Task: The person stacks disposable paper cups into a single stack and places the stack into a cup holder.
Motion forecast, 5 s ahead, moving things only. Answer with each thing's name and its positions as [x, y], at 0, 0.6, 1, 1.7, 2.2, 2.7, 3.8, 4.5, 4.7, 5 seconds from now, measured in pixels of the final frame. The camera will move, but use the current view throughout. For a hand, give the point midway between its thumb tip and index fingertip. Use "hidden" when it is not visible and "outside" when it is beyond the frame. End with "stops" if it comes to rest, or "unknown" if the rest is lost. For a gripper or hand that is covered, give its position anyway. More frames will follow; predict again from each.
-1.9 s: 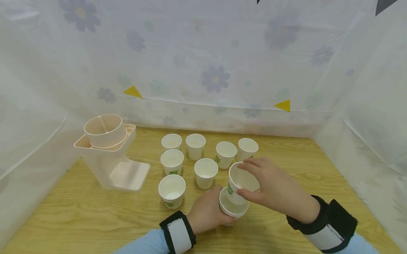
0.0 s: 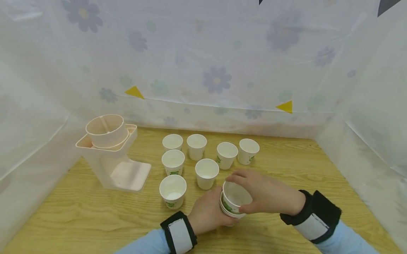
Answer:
stack of white paper cups: [232, 212] [232, 212] [232, 211] [232, 211] [231, 211] [231, 211] [233, 208] [233, 207] [232, 207] [231, 203]
left hand: [236, 208] [235, 207] [235, 207] [236, 206] [235, 207] [234, 208] [234, 208] [233, 203] [221, 192] [190, 181]

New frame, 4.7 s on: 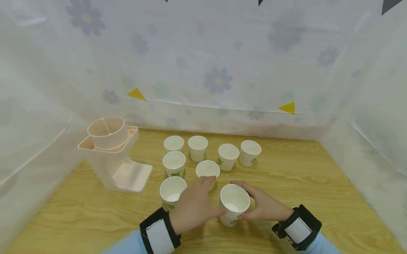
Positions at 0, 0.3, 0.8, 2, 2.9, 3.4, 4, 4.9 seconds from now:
white paper cup with green logo: [172, 192] [172, 192] [179, 193] [223, 176] [241, 186] [242, 188] [242, 190] [243, 193]
left hand: [221, 194] [190, 182] [182, 188] [227, 170] [244, 184] [244, 186] [244, 190] [247, 193]

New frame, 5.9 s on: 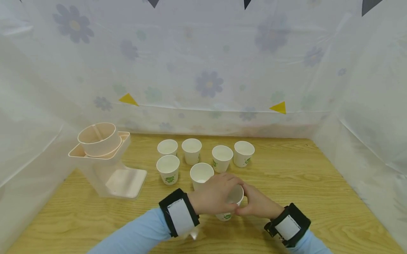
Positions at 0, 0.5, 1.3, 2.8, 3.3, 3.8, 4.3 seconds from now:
stack of white paper cups: [226, 213] [226, 213] [226, 206] [225, 201] [223, 193] stops
white paper cup with green logo: [235, 194] [235, 195] [229, 193] [227, 191] [224, 183] stops
white paper cup with green logo: [201, 175] [201, 175] [201, 175] [202, 178] [201, 174] [200, 173] [204, 165]
left hand: [242, 195] [241, 195] [231, 184] [207, 172] [205, 169] [203, 166] [208, 157]
right hand: [232, 197] [232, 196] [229, 196] [229, 195] [226, 186] stops

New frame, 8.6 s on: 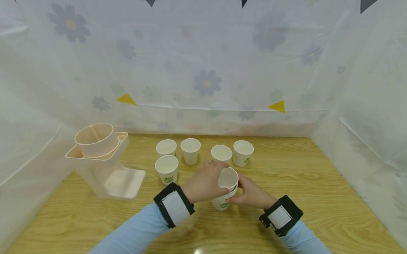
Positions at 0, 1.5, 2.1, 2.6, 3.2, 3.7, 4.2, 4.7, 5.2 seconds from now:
left hand: [230, 178] [229, 181] [230, 182] [230, 183] [231, 182] [209, 168] [178, 164] stops

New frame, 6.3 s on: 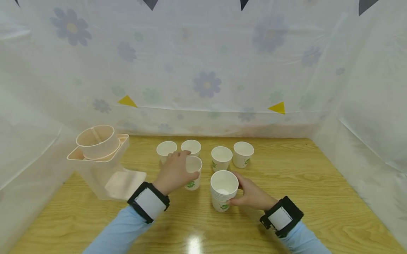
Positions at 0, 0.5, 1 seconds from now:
white paper cup with green logo: [193, 172] [203, 167] [209, 159]
left hand: [196, 163] [206, 159] [212, 153]

